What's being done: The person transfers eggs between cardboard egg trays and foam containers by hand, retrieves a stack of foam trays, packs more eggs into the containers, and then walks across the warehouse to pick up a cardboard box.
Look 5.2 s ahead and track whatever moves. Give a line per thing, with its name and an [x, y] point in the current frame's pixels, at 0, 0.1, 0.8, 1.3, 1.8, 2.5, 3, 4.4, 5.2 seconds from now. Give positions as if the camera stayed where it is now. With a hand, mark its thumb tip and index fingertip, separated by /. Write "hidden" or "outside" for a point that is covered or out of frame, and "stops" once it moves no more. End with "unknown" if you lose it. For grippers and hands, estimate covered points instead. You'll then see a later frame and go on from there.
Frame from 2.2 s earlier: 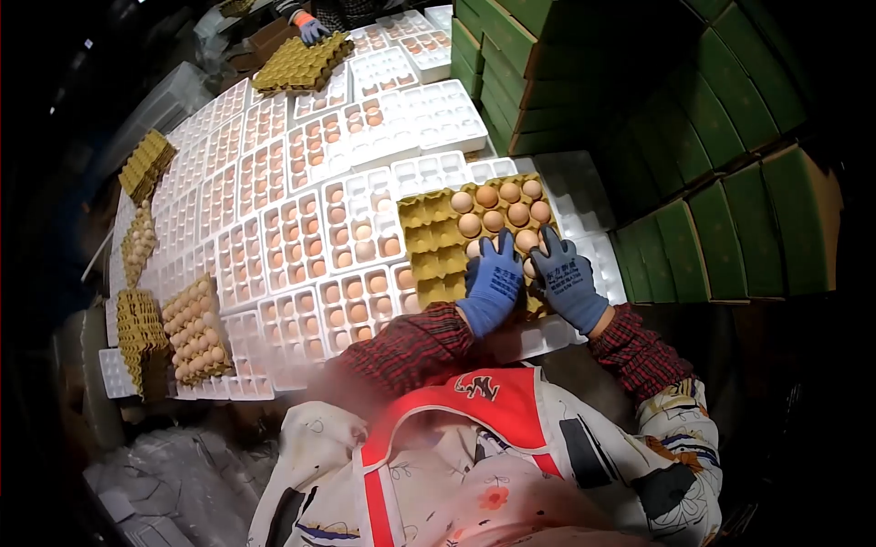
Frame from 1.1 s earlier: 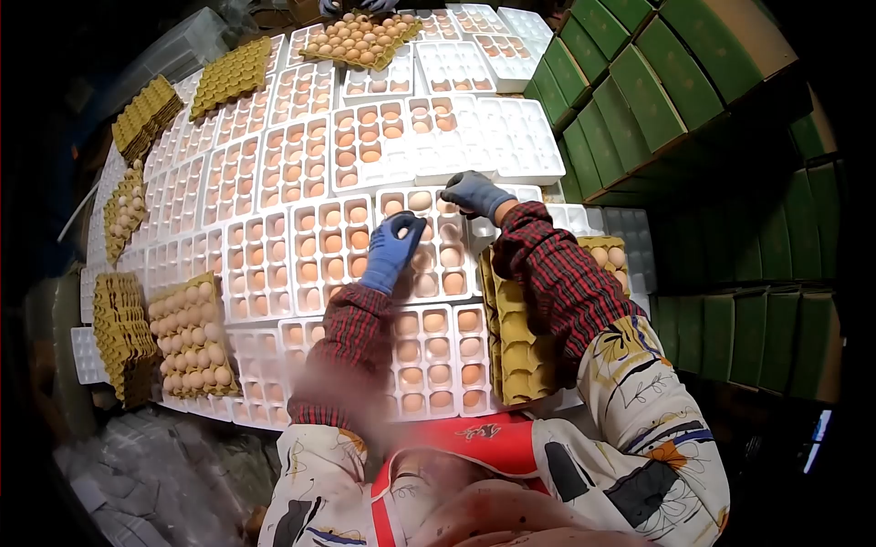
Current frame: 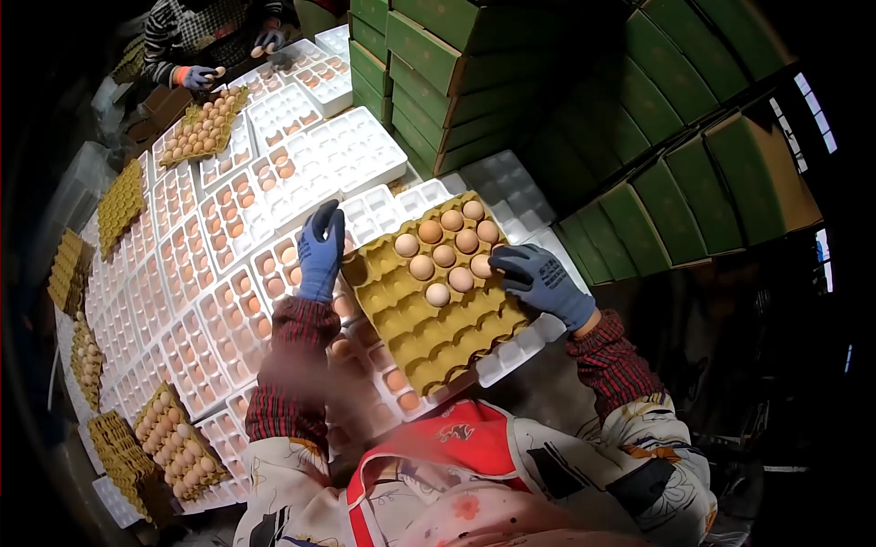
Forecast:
handful of brown eggs: [482, 265] [484, 266] [505, 254] [466, 240] [304, 201] [268, 213] hidden hidden hidden
handful of brown eggs: [437, 294] [437, 294] [455, 274] [396, 266] [263, 229] hidden hidden hidden hidden
handful of brown eggs: hidden hidden hidden hidden hidden hidden [487, 229] [518, 219] [559, 297]
handful of brown eggs: hidden hidden hidden hidden hidden hidden [431, 230] [394, 238] [529, 274]
left hand: [353, 224]/[349, 212] [416, 260]/[405, 246] [468, 284]/[460, 261] [416, 270]/[412, 259] [275, 234]/[260, 225] [238, 193]/[231, 183] [423, 251]/[414, 232] [403, 250]/[392, 233] [537, 289]/[533, 279]
right hand: [506, 281]/[495, 259] [498, 281]/[489, 266] [515, 263]/[505, 243] [476, 240]/[466, 226] [303, 207]/[314, 197] [274, 202]/[274, 185] [514, 251]/[502, 230] [521, 241]/[520, 215] [568, 280]/[566, 269]

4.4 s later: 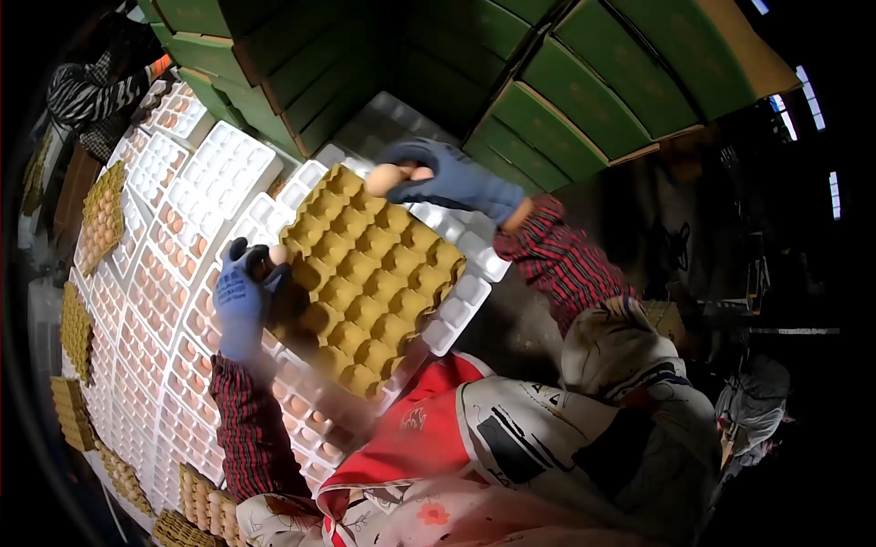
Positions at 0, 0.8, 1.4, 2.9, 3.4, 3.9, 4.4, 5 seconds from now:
yellow cardboard egg tray: [359, 276] [359, 276] [359, 276] [359, 276] [359, 276] [273, 309] [241, 419] [241, 419]
handful of brown eggs: [391, 176] [492, 229] [498, 242] [498, 242] [498, 242] [498, 242] hidden hidden
handful of brown eggs: [274, 256] [448, 217] hidden [466, 244] [466, 244] [466, 244] hidden hidden
left hand: [282, 268]/[267, 254] [461, 231]/[455, 221] [456, 232]/[446, 225] [423, 337]/[420, 318] [303, 372]/[298, 361] [303, 417]/[282, 408] [405, 339]/[371, 335] [417, 286]/[404, 273]
right hand: [394, 207]/[385, 175] [493, 209]/[487, 198] [524, 220]/[535, 211] [517, 231]/[494, 222] [511, 224]/[481, 227] [511, 233]/[493, 241] [490, 270]/[474, 258] [423, 260]/[414, 256]

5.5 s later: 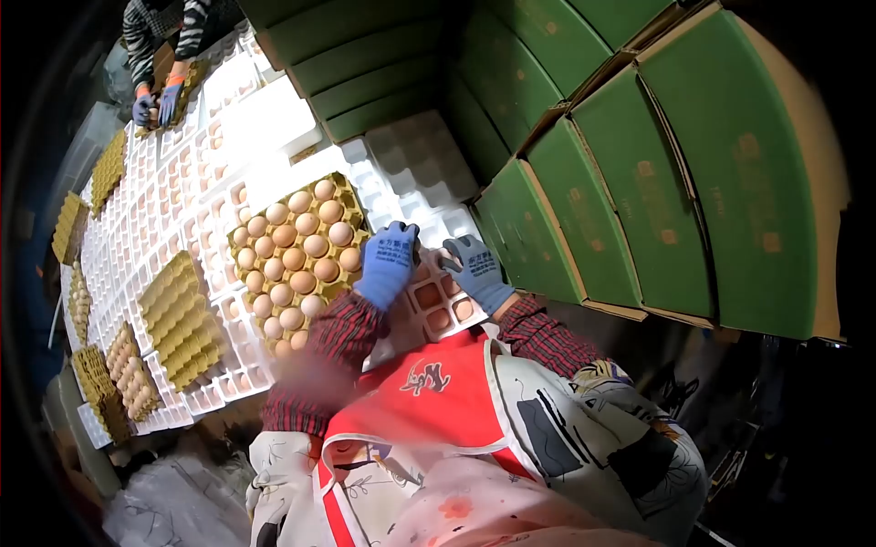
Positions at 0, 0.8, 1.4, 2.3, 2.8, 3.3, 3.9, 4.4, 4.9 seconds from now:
yellow cardboard egg tray: [182, 319] [182, 319] [182, 319] [182, 319] [182, 319] [182, 319] [177, 326] [161, 348] [166, 350]
white foam egg container: [441, 273] [441, 273] [441, 273] [441, 273] [441, 273] [440, 276] [300, 279] [163, 247] [168, 247]
handful of brown eggs: hidden [338, 239] [408, 232] [454, 224] [447, 218] hidden hidden hidden hidden
left hand: [412, 253]/[410, 238] [327, 287]/[324, 261] [317, 255]/[312, 237] [428, 185]/[419, 183] [379, 322]/[379, 299] [282, 360]/[272, 343] [224, 346]/[184, 336] [205, 365]/[172, 359] [291, 368]/[280, 344]
right hand: [443, 261]/[447, 249] [352, 273]/[344, 253] [405, 249]/[407, 216] [451, 237]/[450, 213] [478, 347]/[484, 327] [474, 310]/[458, 301] [387, 329]/[378, 293] [170, 258]/[180, 260] [321, 349]/[311, 324]

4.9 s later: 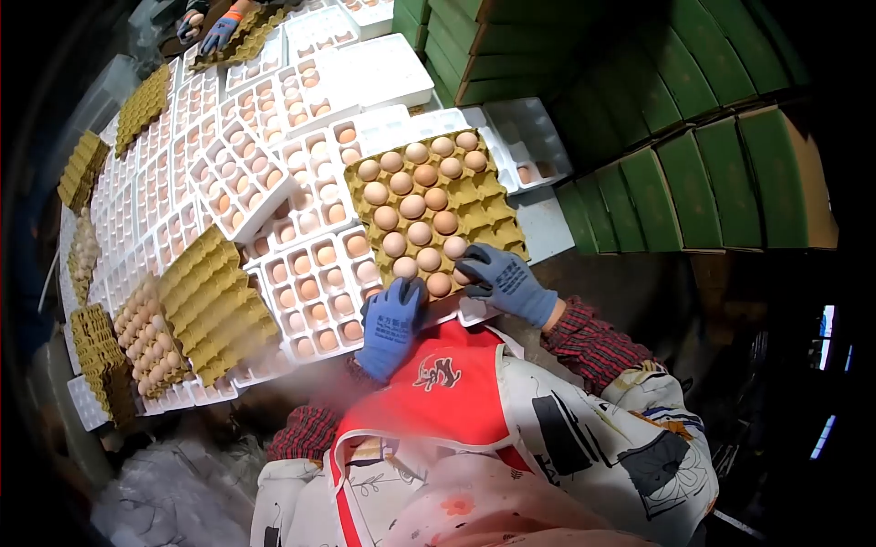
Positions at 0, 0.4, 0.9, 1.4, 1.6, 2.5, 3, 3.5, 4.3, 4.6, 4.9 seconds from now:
handful of brown eggs: [463, 271] [462, 245] [448, 218] [528, 147] hidden hidden hidden hidden hidden hidden hidden
handful of brown eggs: [407, 269] [426, 267] [417, 268] [451, 241] [524, 172] hidden hidden hidden hidden hidden hidden
left hand: [424, 313]/[416, 285] [437, 296]/[436, 272] [425, 281]/[427, 248] [463, 254]/[453, 226] [535, 181]/[529, 155] [532, 144]/[530, 134] [504, 251]/[501, 234] [443, 203]/[443, 183] [443, 151]/[446, 127] [443, 147]/[440, 135] [512, 138]/[504, 121]
right hand: [471, 289]/[464, 262] [469, 260]/[468, 238] [454, 225]/[447, 211] [522, 158]/[529, 141] [530, 160]/[536, 143] [556, 198]/[560, 182] [524, 135]/[528, 130] [486, 167]/[481, 148] [468, 145]/[463, 132] [502, 116]/[506, 108] [510, 115]/[518, 110]

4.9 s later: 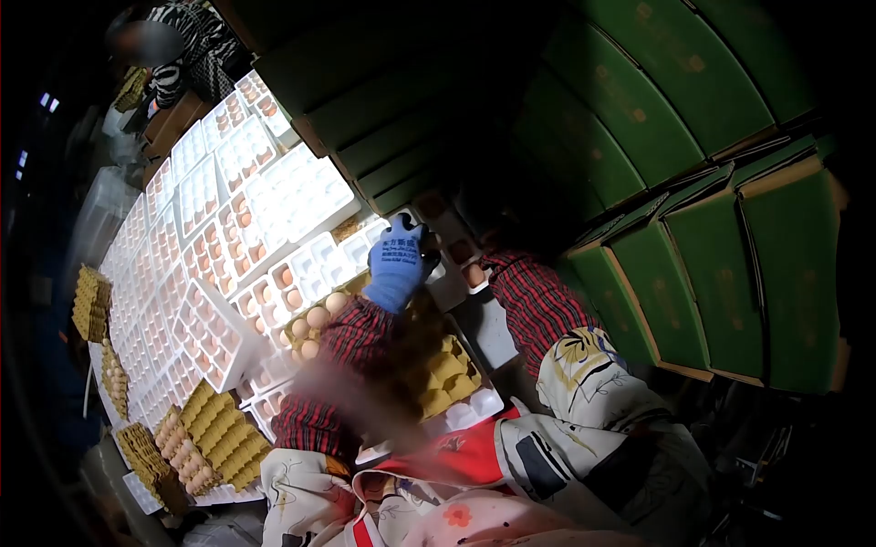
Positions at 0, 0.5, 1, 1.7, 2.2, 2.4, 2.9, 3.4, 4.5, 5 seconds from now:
yellow cardboard egg tray: [389, 364] [389, 364] [389, 364] [389, 364] [389, 364] [389, 364] [389, 364] [389, 364] [386, 333] [300, 390]
handful of brown eggs: hidden hidden hidden [359, 360] [357, 325] [335, 302] [336, 266] [354, 253] hidden hidden
handful of brown eggs: hidden hidden hidden [313, 425] [299, 405] [312, 382] [293, 292] [331, 275] hidden hidden
left hand: [434, 255]/[422, 234] [425, 231]/[412, 222] [326, 297]/[324, 277] [317, 429]/[310, 408] [307, 415]/[299, 386] [325, 395]/[312, 372] [302, 300]/[291, 286] [323, 235]/[317, 221] [313, 415]/[302, 399] [248, 456]/[241, 443]
right hand: [442, 205]/[453, 192] [445, 221]/[456, 206] [427, 267]/[432, 245] [345, 381]/[338, 363] [344, 341]/[337, 316] [342, 316]/[333, 300] [333, 274]/[342, 249] [375, 229]/[376, 226] [397, 327]/[397, 306] [291, 398]/[300, 365]

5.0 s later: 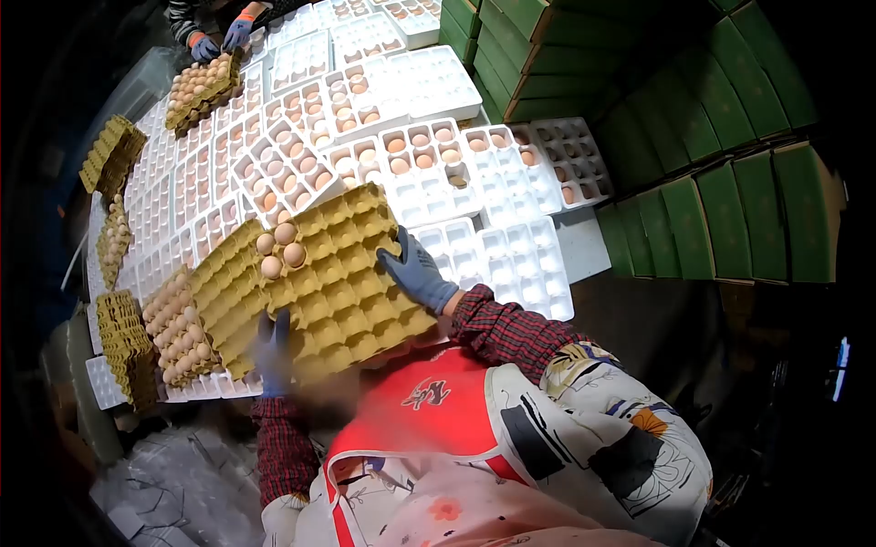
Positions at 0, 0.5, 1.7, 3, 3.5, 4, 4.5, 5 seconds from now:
yellow cardboard egg tray: [342, 280] [364, 283] [364, 283] [380, 281] [380, 275] [166, 314] [174, 326] [174, 326]
white foam egg container: [526, 271] [526, 271] [526, 271] [551, 254] stops
handful of brown eggs: [290, 243] [287, 236] [542, 234] [568, 225] stops
handful of brown eggs: [268, 256] [265, 247] [397, 211] [577, 260] stops
handful of brown eggs: hidden hidden hidden hidden hidden [412, 307] [439, 284] [432, 243]
left hand: [290, 321]/[280, 307] [284, 280]/[273, 260] [403, 222]/[390, 197] [368, 306]/[331, 274] [315, 326]/[292, 305] [169, 357]/[160, 362] [409, 330]/[403, 308] [391, 301]/[388, 283]
right hand: [379, 254]/[395, 225] [293, 272]/[282, 249] [543, 239]/[553, 224] [544, 283]/[558, 278] [503, 306]/[501, 286] [420, 316]/[419, 290] [433, 292]/[433, 273] [426, 263]/[422, 235]

